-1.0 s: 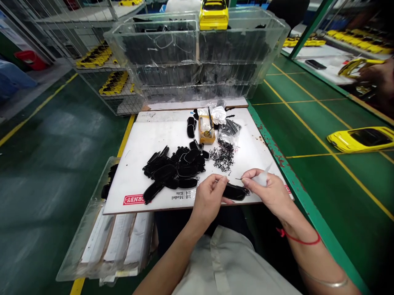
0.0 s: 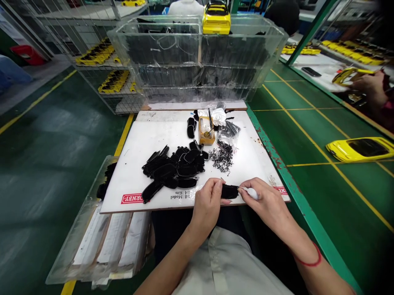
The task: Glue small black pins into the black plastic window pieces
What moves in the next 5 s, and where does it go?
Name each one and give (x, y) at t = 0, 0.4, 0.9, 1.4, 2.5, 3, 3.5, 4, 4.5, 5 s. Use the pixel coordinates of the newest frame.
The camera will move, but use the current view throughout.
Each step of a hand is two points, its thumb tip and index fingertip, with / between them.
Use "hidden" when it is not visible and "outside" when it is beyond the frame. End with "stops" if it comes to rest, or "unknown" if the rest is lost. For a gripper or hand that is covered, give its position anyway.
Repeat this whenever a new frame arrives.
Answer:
white glue bottle with nozzle: (252, 193) (253, 185) (262, 192) (260, 196) (264, 194) (265, 193) (265, 195) (263, 195) (261, 195) (264, 184)
black plastic window piece: (228, 192) (225, 191) (230, 192) (231, 191) (236, 192) (237, 191) (236, 189) (235, 189) (233, 187) (228, 190)
left hand: (221, 182)/(226, 185) (215, 180)/(220, 184) (228, 186)/(228, 183) (237, 190)/(236, 189) (238, 188)/(239, 191) (239, 187)/(240, 189) (238, 186)/(239, 188) (238, 187)/(239, 188) (237, 188)/(237, 188) (227, 186)/(228, 186)
right hand: (242, 191)/(240, 190) (238, 186)/(237, 182) (244, 190)/(241, 185) (240, 193)/(239, 187) (244, 192)/(242, 187) (245, 192)/(244, 186) (243, 190)/(242, 187) (243, 190)/(242, 187) (241, 190)/(239, 188) (257, 185)/(253, 178)

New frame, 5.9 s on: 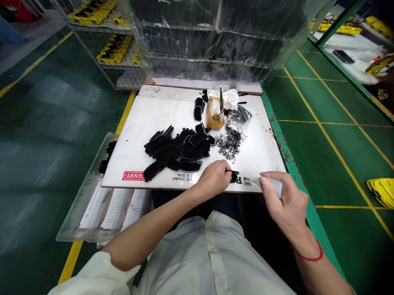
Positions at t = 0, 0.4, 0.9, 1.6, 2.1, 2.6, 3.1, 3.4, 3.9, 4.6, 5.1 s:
white glue bottle with nozzle: (272, 185) (269, 185) (269, 186) (269, 185) (272, 186) (266, 133) (243, 106) (288, 139) (275, 164) (284, 125) (237, 110)
black plastic window piece: (233, 176) (233, 176) (232, 176) (232, 176) (233, 176) (228, 174) (225, 173) (225, 173) (225, 173) (220, 171) (155, 120)
thin metal rod tool: hidden hidden hidden hidden hidden hidden hidden (251, 140) (244, 163) (252, 125) (227, 105)
left hand: (229, 172)/(231, 174) (229, 172)/(231, 174) (229, 172)/(232, 174) (229, 172)/(232, 173) (229, 172)/(231, 174) (225, 170)/(227, 171) (222, 169)/(224, 170) (223, 169)/(224, 171) (223, 170)/(224, 172) (216, 167)/(221, 166) (153, 119)/(157, 117)
right hand: (262, 180)/(263, 176) (259, 179)/(260, 175) (257, 180)/(259, 176) (260, 180)/(261, 176) (262, 181)/(263, 177) (250, 136)/(259, 134) (234, 107)/(233, 105) (267, 132)/(269, 130) (258, 157)/(258, 154) (266, 118)/(267, 117) (231, 107)/(229, 104)

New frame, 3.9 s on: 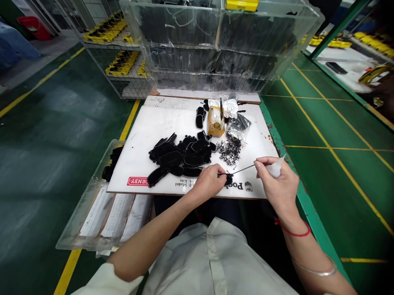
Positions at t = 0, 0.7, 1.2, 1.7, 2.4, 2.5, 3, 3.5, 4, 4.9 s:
white glue bottle with nozzle: (274, 170) (280, 133) (236, 119) (270, 158) (266, 167) (267, 168) (266, 169) (261, 178) (258, 179) (262, 179)
black plastic window piece: (227, 179) (221, 177) (160, 128) (165, 110) stops
black plastic window piece: hidden hidden hidden hidden hidden hidden (226, 166) (227, 171) (227, 174) (231, 177)
thin metal rod tool: (244, 169) (251, 133) (226, 114) hidden hidden hidden hidden hidden hidden hidden
left hand: (224, 175)/(225, 178) (217, 173)/(222, 171) (158, 127)/(161, 126) (182, 125)/(183, 125) (203, 146)/(202, 143) (202, 142)/(201, 141) (225, 155)/(227, 163) (234, 171)/(230, 164) (232, 175)/(230, 165) (237, 179)/(232, 166)
right hand: (257, 163)/(258, 160) (263, 127)/(264, 125) (231, 116)/(229, 114) (257, 153)/(257, 152) (255, 161)/(253, 161) (255, 162)/(253, 162) (249, 164)/(246, 163) (243, 174)/(243, 171) (242, 176)/(242, 178) (244, 178)/(241, 179)

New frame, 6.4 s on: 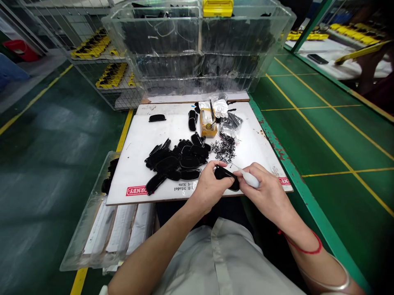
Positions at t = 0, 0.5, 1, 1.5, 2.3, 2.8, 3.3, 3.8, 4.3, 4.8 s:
white glue bottle with nozzle: (250, 179) (253, 174) (250, 176) (248, 178) (242, 186) (252, 183) (257, 179) (247, 184) (254, 173) (250, 173)
left hand: (233, 179)/(227, 166) (233, 177)/(227, 166) (232, 176)/(227, 166) (231, 175)/(228, 165) (233, 175)/(228, 166) (230, 169)/(228, 167) (230, 170)/(228, 168) (229, 169)/(229, 166) stops

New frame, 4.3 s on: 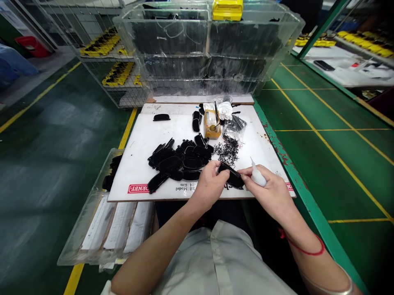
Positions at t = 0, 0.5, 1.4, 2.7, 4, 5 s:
white glue bottle with nozzle: (258, 176) (253, 176) (269, 182) (253, 185) (251, 184) (259, 185)
right hand: (244, 176)/(239, 174) (242, 176)/(238, 175) (261, 181)/(263, 172) (243, 181)/(246, 175) (242, 180)/(244, 174) (250, 181)/(252, 175)

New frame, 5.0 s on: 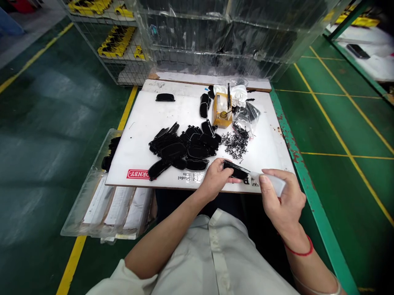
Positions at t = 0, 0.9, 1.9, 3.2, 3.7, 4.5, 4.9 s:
white glue bottle with nozzle: (273, 184) (278, 186) (275, 146) (271, 165) (291, 171) (283, 171) (288, 172)
thin metal rod tool: hidden hidden hidden (244, 159) (256, 163) stops
right hand: (262, 178)/(266, 172) (267, 180)/(269, 175) (269, 145)/(273, 146) (255, 158)/(255, 154) (271, 163)/(272, 159) stops

